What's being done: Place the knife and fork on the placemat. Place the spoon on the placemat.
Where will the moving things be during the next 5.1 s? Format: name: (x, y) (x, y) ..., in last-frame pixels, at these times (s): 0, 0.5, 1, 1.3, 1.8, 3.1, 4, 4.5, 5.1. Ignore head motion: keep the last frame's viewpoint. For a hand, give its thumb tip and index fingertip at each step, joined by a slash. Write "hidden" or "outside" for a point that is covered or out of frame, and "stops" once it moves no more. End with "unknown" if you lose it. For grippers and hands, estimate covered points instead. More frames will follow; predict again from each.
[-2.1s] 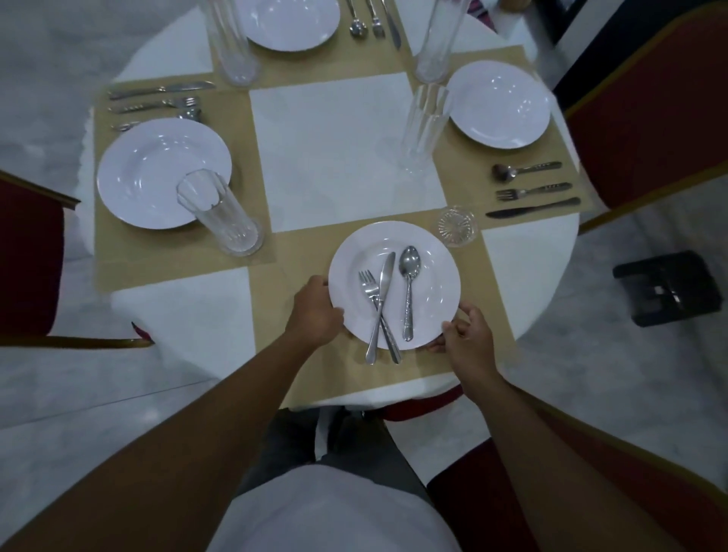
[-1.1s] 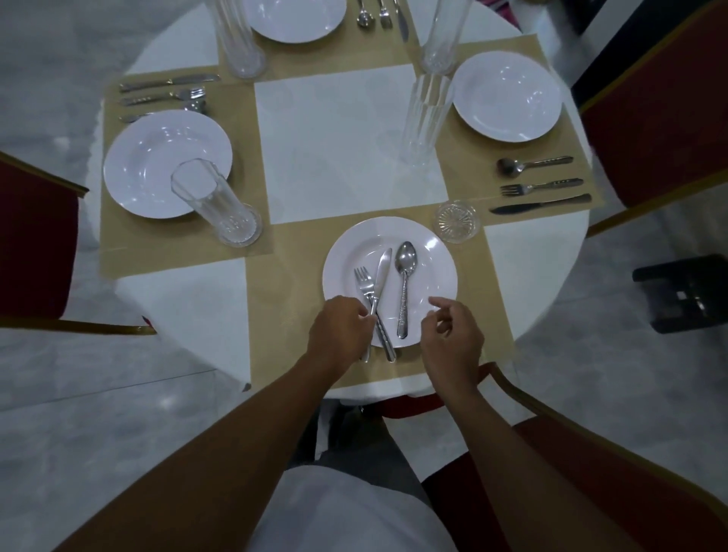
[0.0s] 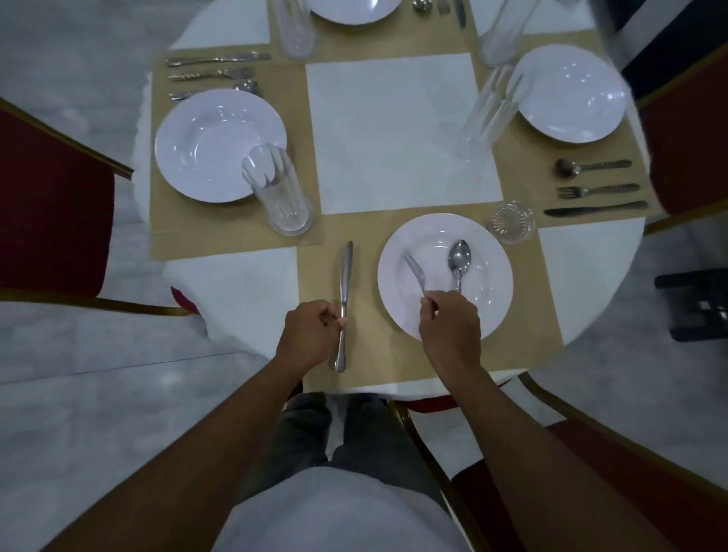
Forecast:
silver table knife: (344, 305) (319, 310) (320, 312) (323, 319) stops
silver fork: (425, 294) (402, 294) (392, 296) (391, 292) (355, 318) (343, 321) stops
silver spoon: (458, 279) (458, 279) (458, 279) (458, 279) (458, 279) (458, 279) (401, 279) (366, 312) (367, 310)
left hand: (346, 318)/(340, 320) (322, 320)/(318, 329) (325, 322)/(310, 330) (314, 310)/(305, 322) (310, 334)/(301, 277) stops
right hand: (433, 297)/(427, 308) (404, 303)/(403, 294) (392, 307)/(393, 297) (390, 303)/(392, 292) (351, 313)/(352, 309) (426, 281)/(431, 271) (400, 287)/(402, 284) (367, 318)/(372, 319) (367, 314)/(376, 321)

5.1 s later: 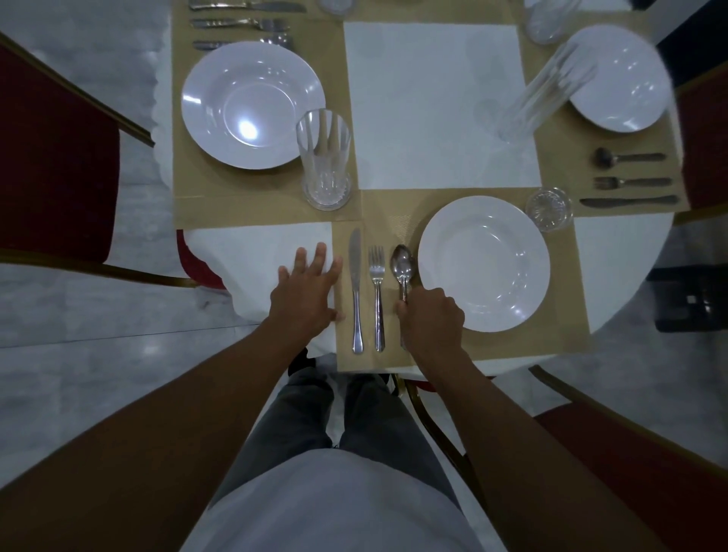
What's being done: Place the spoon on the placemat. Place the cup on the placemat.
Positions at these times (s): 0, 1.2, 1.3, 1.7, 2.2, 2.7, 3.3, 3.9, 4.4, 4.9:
tall clear glass: (546, 93) (546, 93) (546, 93) (546, 93) (567, 100) (622, 167) (593, 188) (590, 188) stops
left hand: (344, 314)/(338, 254) (440, 200)/(452, 164) (439, 197)/(451, 161) (443, 195)/(445, 164) (444, 197)/(443, 167) (443, 191)/(443, 170) (448, 201)/(446, 170) (448, 198)/(449, 165) (439, 207)/(443, 197) (437, 241)/(443, 217)
right hand: (405, 295)/(412, 303) (514, 218)/(509, 206) (519, 205)/(514, 194) (534, 120)/(568, 108) (535, 113)/(565, 107) (584, 174)/(633, 158) (565, 191)/(604, 177) (556, 199)/(593, 187) (546, 277)/(559, 264) (546, 288)/(552, 275)

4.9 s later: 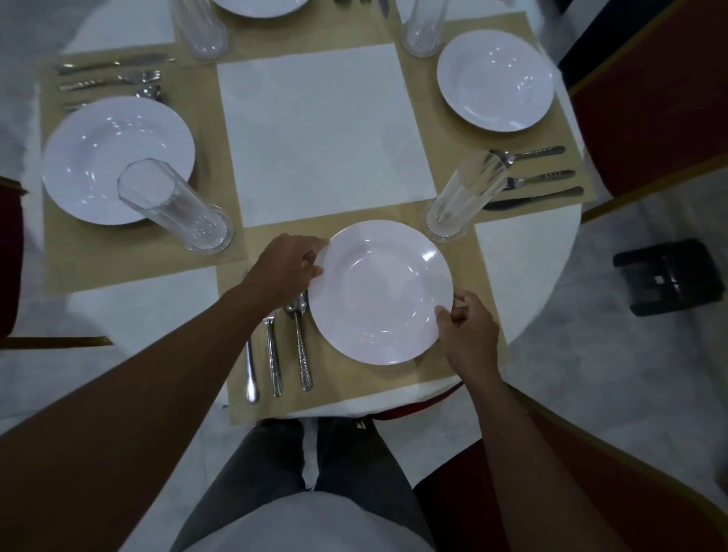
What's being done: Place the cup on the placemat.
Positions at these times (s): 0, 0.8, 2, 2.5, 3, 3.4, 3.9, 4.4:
silver fork: (272, 341) (272, 341) (269, 327) (272, 339) (272, 339) (272, 339) (271, 332) (271, 328)
silver spoon: (300, 335) (300, 335) (300, 335) (292, 318) (299, 330) (303, 328) (296, 317) (296, 317)
left hand: (321, 271)/(327, 245) (265, 280)/(271, 256) (250, 383)/(240, 311) (247, 367)/(233, 305) (229, 351)/(220, 302) (229, 349)/(224, 299) stops
right hand: (441, 305)/(449, 290) (405, 308)/(410, 289) (264, 331)/(270, 309) (288, 338)/(292, 328) (298, 354)/(304, 344) (303, 358)/(307, 343) (270, 341)/(276, 331) (267, 335)/(274, 322)

